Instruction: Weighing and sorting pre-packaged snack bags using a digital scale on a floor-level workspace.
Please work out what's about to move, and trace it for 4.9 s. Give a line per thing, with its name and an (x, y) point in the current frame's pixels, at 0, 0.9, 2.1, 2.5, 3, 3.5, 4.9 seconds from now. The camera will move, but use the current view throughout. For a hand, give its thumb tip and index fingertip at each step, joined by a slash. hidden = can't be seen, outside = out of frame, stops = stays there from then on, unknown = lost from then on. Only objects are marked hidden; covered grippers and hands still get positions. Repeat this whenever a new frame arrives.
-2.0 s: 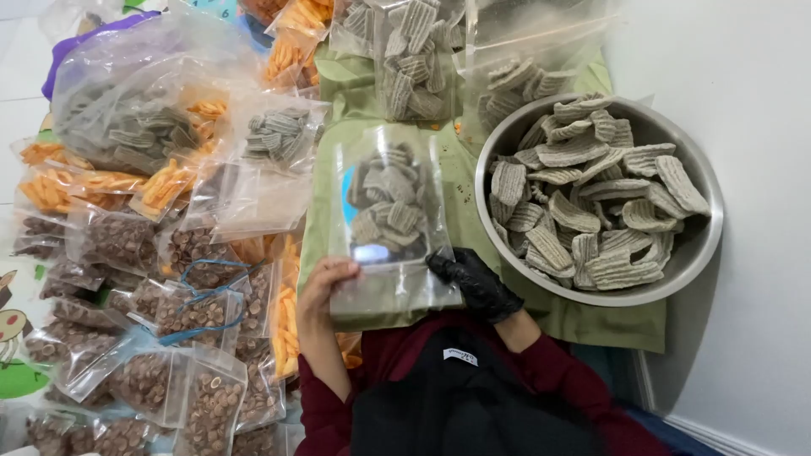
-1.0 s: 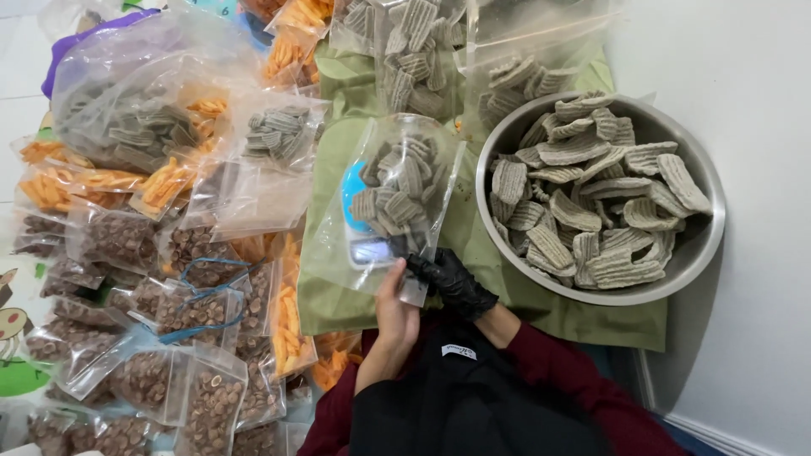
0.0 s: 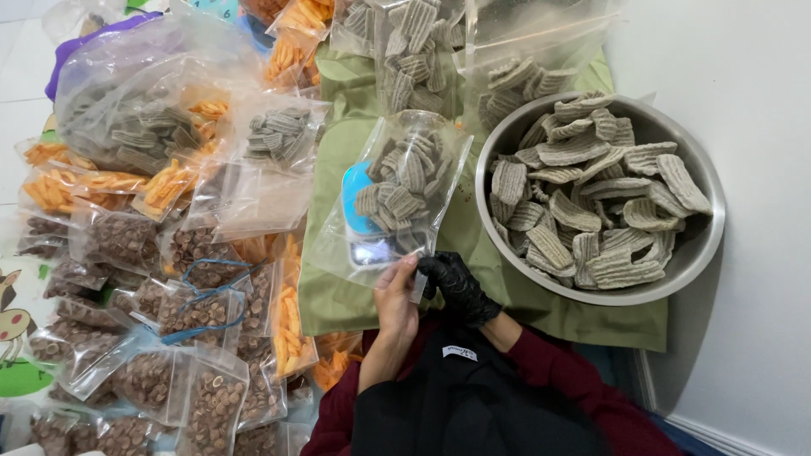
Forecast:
left hand: (413, 257)/(410, 259) (407, 258)/(403, 262) (391, 255)/(385, 272) (385, 252)/(378, 268) (392, 261)/(388, 267) (391, 255)/(383, 266) (393, 264)/(393, 268)
right hand: (415, 255)/(412, 263) (413, 264)/(413, 279) (410, 276)/(420, 293) (404, 273)/(404, 283) (415, 245)/(397, 261) (411, 247)/(396, 259) (411, 265)/(399, 263)

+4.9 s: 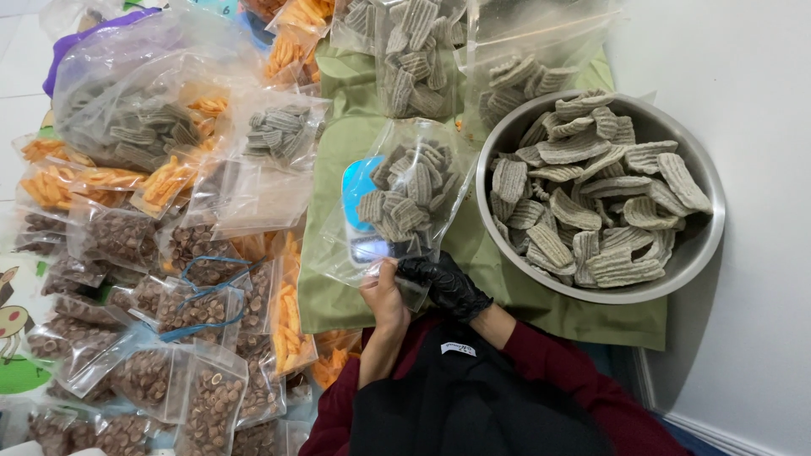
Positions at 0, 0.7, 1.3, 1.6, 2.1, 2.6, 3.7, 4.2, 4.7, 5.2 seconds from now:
left hand: (393, 262)/(393, 266) (387, 249)/(381, 258) (388, 258)/(381, 266) (387, 258)/(382, 265) (397, 252)/(393, 259) (401, 256)/(396, 265) (392, 259)/(388, 268) (380, 255)/(377, 252) stops

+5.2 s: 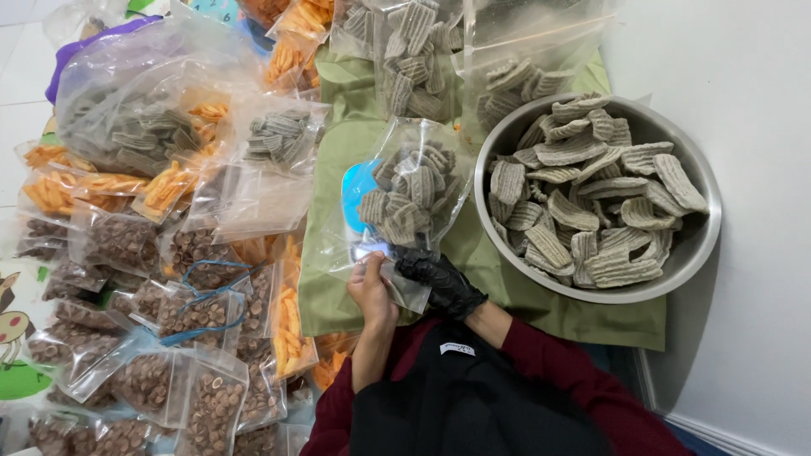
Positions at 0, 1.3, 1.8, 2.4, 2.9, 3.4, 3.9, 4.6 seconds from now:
left hand: (380, 251)/(375, 256) (396, 255)/(391, 257) (382, 258)/(379, 265) (376, 254)/(373, 265) (367, 247)/(366, 251) (377, 250)/(374, 253) (386, 256)/(381, 262) (396, 261)/(392, 265)
right hand: (410, 267)/(404, 259) (412, 267)/(404, 257) (410, 268)/(402, 256) (411, 266)/(402, 254) (399, 271)/(400, 259) (397, 288)/(399, 268) (393, 290)/(393, 270) (402, 270)/(400, 261)

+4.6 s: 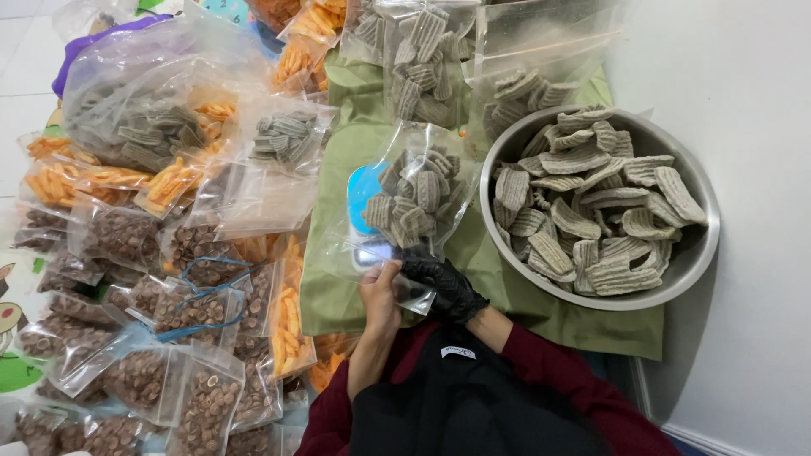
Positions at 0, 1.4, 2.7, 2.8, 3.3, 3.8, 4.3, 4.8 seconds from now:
left hand: (399, 264)/(394, 267) (393, 262)/(391, 266) (378, 253)/(374, 260) stops
right hand: (405, 272)/(403, 264) (406, 268)/(403, 261) (394, 296)/(396, 271) (396, 276)/(399, 262) (404, 273)/(403, 259) (399, 267)/(400, 257) (401, 273)/(399, 265) (400, 291)/(399, 271)

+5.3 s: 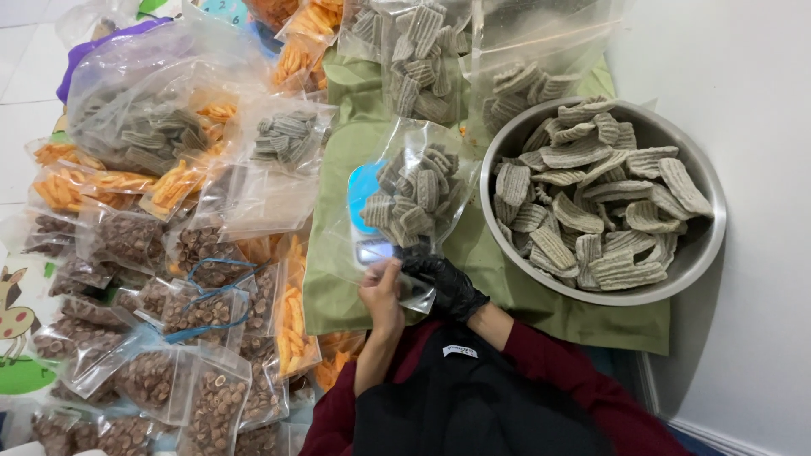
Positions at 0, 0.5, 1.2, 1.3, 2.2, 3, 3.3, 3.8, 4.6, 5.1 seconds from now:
left hand: (399, 258)/(393, 265) (403, 259)/(399, 268) (387, 256)/(380, 266) (376, 249)/(371, 255) (346, 247)/(345, 250) (337, 247)/(335, 254) (339, 247)/(337, 257) (355, 251)/(353, 258) (381, 256)/(380, 264) (396, 261)/(393, 268)
right hand: (409, 264)/(406, 264) (405, 262)/(404, 261) (400, 272)/(398, 262) (398, 280)/(392, 266) (406, 281)/(403, 271) (400, 281)/(399, 271) (401, 272)/(398, 269) (405, 267)/(404, 260) (402, 271)/(400, 267) (403, 279)/(398, 269)

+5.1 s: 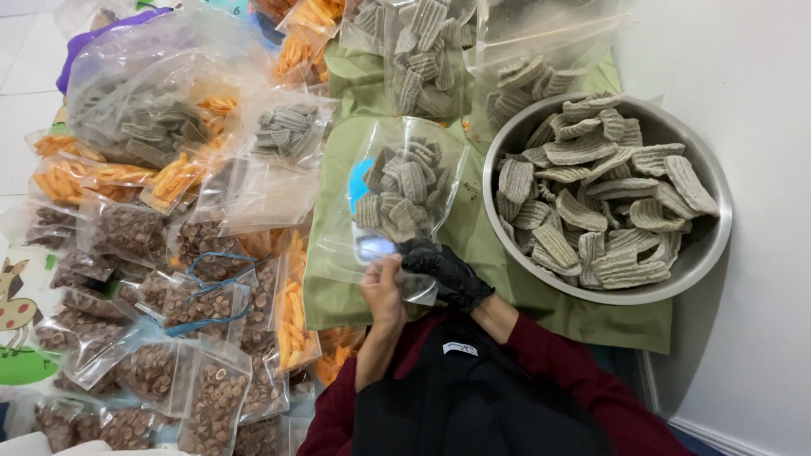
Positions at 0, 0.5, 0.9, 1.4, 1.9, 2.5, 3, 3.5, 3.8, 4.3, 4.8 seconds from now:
clear zip bag of gray-green ridged chips: (397, 200) (397, 157) (417, 97) (416, 89) (417, 88) (411, 94) stops
clear zip bag with a smaller portion of gray-green ridged chips: (288, 129) (288, 129) (288, 129) (288, 129) (288, 129) (288, 129) (288, 129) (288, 129) (285, 129) (244, 120) (307, 153)
left hand: (398, 256)/(395, 263) (318, 174)/(326, 194) (329, 47)/(347, 59) (321, 14)/(373, 30) (389, 64)/(376, 31) (389, 68)/(369, 29) (327, 153)/(328, 145) (299, 162)/(291, 171) (294, 149)/(299, 156) (252, 155)/(260, 156) (289, 219)/(290, 215)
right hand: (405, 274)/(400, 263) (413, 197)/(409, 196) (452, 138)/(416, 144) (436, 168)/(409, 173) (420, 184)/(404, 184) (428, 183)/(412, 182) (417, 193)/(405, 192) (442, 195)/(424, 194) (464, 203)/(448, 199) (436, 205)/(419, 204) (406, 160)/(394, 142)

